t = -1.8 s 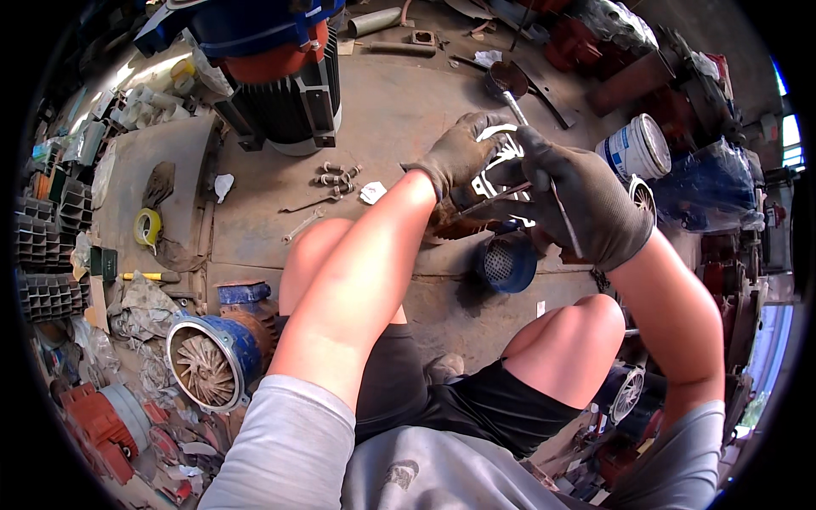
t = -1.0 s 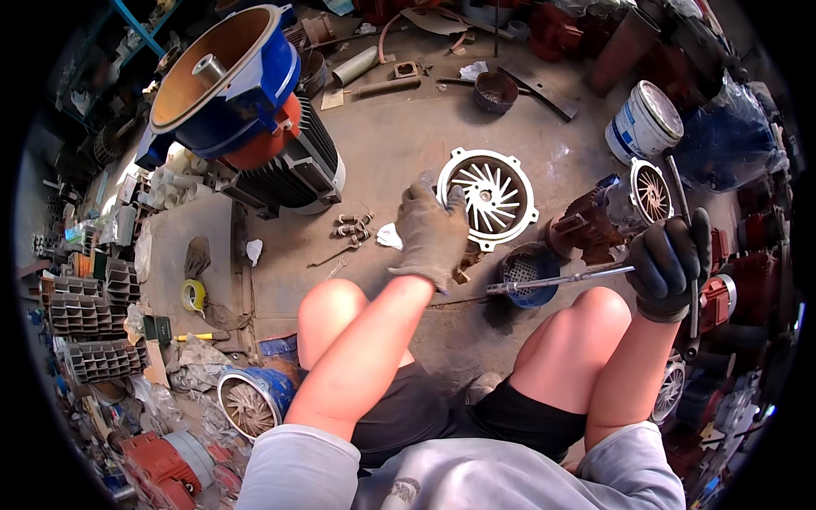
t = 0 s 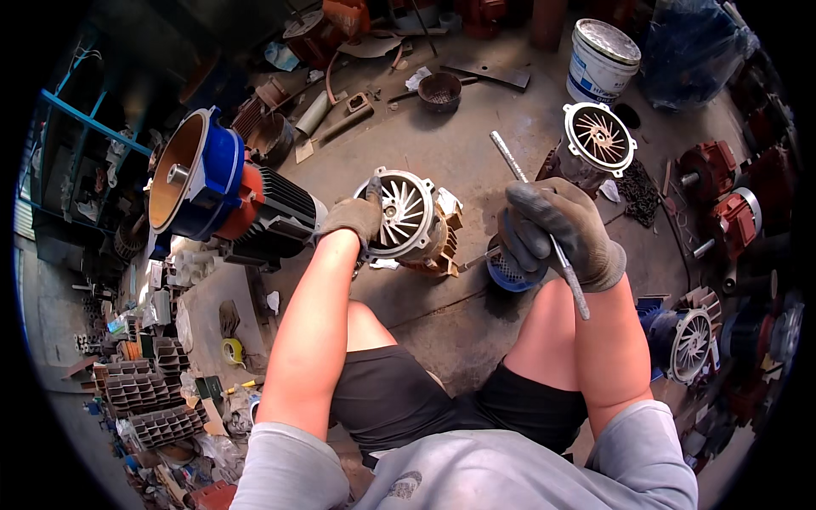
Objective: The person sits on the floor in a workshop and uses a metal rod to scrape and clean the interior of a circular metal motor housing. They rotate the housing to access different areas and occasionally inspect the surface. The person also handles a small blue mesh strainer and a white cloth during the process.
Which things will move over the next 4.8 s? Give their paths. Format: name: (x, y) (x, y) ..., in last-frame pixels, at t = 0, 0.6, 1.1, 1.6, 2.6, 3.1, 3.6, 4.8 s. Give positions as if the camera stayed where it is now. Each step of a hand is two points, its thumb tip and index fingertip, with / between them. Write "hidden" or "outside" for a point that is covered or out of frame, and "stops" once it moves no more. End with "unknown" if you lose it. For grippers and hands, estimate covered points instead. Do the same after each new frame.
metal T-handle socket wrench: (544, 229) (457, 227) (456, 204) (443, 222) (444, 228) (448, 222) (439, 221) (434, 223)
left hand: (377, 186)/(356, 204) (403, 197)/(377, 179) (448, 246)/(433, 219) (443, 240)/(439, 233) (432, 252)/(431, 226) (440, 248)/(427, 227) (436, 248)/(430, 230) (437, 243)/(438, 232)
right hand: (514, 182)/(538, 243) (423, 193)/(439, 236) (415, 217)/(402, 202) (431, 230)/(416, 211) (418, 233)/(428, 220) (414, 241)/(434, 229) (421, 241)/(424, 227) (442, 261)/(401, 226)

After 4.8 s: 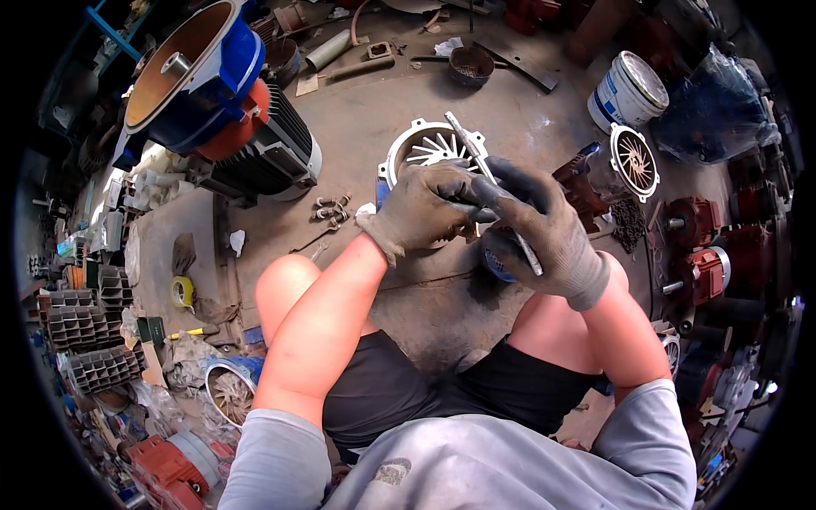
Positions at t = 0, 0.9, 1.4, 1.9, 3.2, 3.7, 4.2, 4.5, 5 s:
metal T-handle socket wrench: (495, 191) (502, 207) (501, 194) (499, 199) (466, 204) (438, 199) (474, 215) (487, 204) (500, 225)
left hand: (483, 214)/(486, 202) (495, 228)/(492, 212) (494, 226)/(499, 213) (489, 225)/(497, 215) (437, 235)/(411, 134) (428, 235)/(429, 149) (415, 229)/(412, 155) (426, 221)/(433, 151) (420, 220)/(427, 153)
right hand: (496, 235)/(478, 185) (510, 219)/(475, 196) (499, 195)/(461, 159) (479, 216)/(500, 202) (487, 213)/(483, 209) (423, 227)/(462, 245) (423, 166)/(450, 230) (454, 172)/(439, 145) (484, 220)/(443, 219)

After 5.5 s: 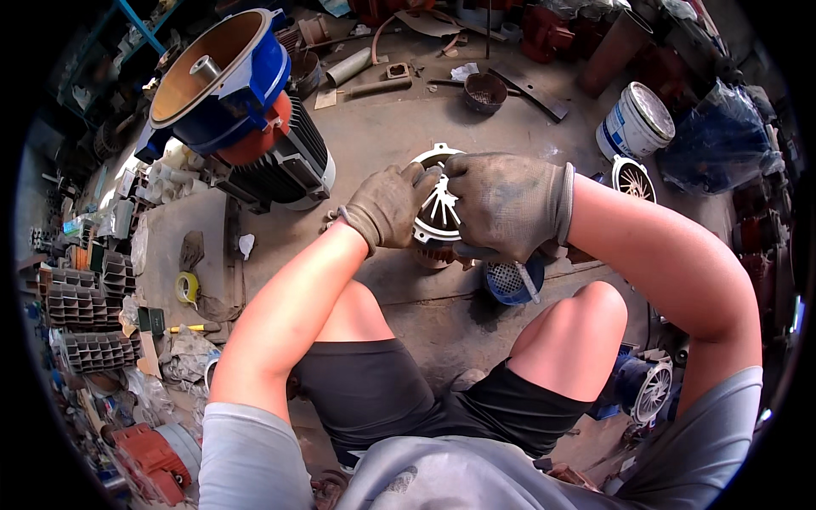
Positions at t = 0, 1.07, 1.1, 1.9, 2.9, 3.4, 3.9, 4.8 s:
metal T-handle socket wrench: (516, 261) (497, 284) (511, 303) (554, 314) (551, 258) (555, 249) (516, 206) (525, 210)
small motor with white vaned circular housing: (441, 196) (448, 193) (455, 192) (475, 199) (449, 188) stops
left hand: (420, 231)/(426, 173) (417, 227)/(416, 179) (420, 225)/(420, 178) (416, 251)/(462, 168) (484, 231)/(417, 164) (469, 245)/(417, 173) (499, 241)/(492, 201) (514, 231)/(505, 216)
right hand: (471, 257)/(483, 232) (493, 309)/(491, 302) (503, 323)/(500, 315) (592, 325)/(586, 312) (561, 263)/(563, 253) (556, 253)/(561, 243) (528, 238)/(527, 225) (561, 208)/(542, 163)

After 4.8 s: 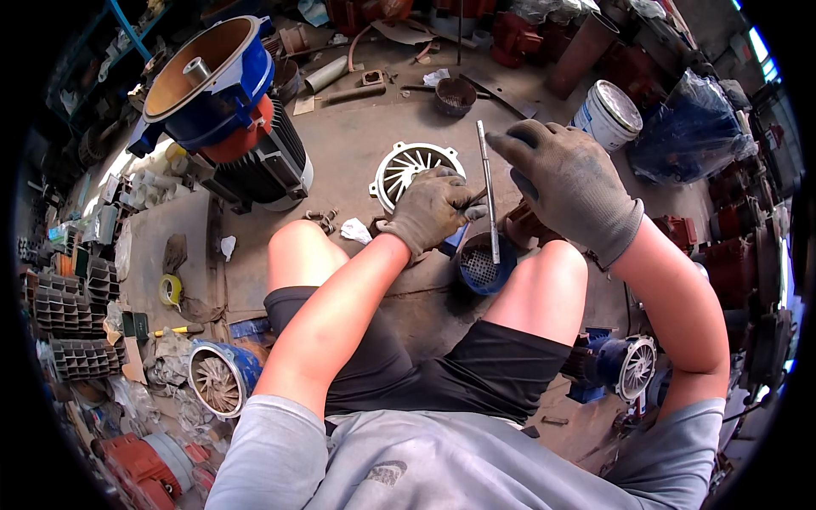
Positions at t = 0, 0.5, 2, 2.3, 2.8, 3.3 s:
metal T-handle socket wrench: (490, 194) (487, 190) (483, 206) (518, 208) (478, 210) (479, 193)
right hand: (518, 180)/(497, 141) (517, 189)/(465, 163) (501, 200)/(473, 148) (504, 190)/(461, 162) (516, 208)/(465, 162) (505, 197)/(475, 133)

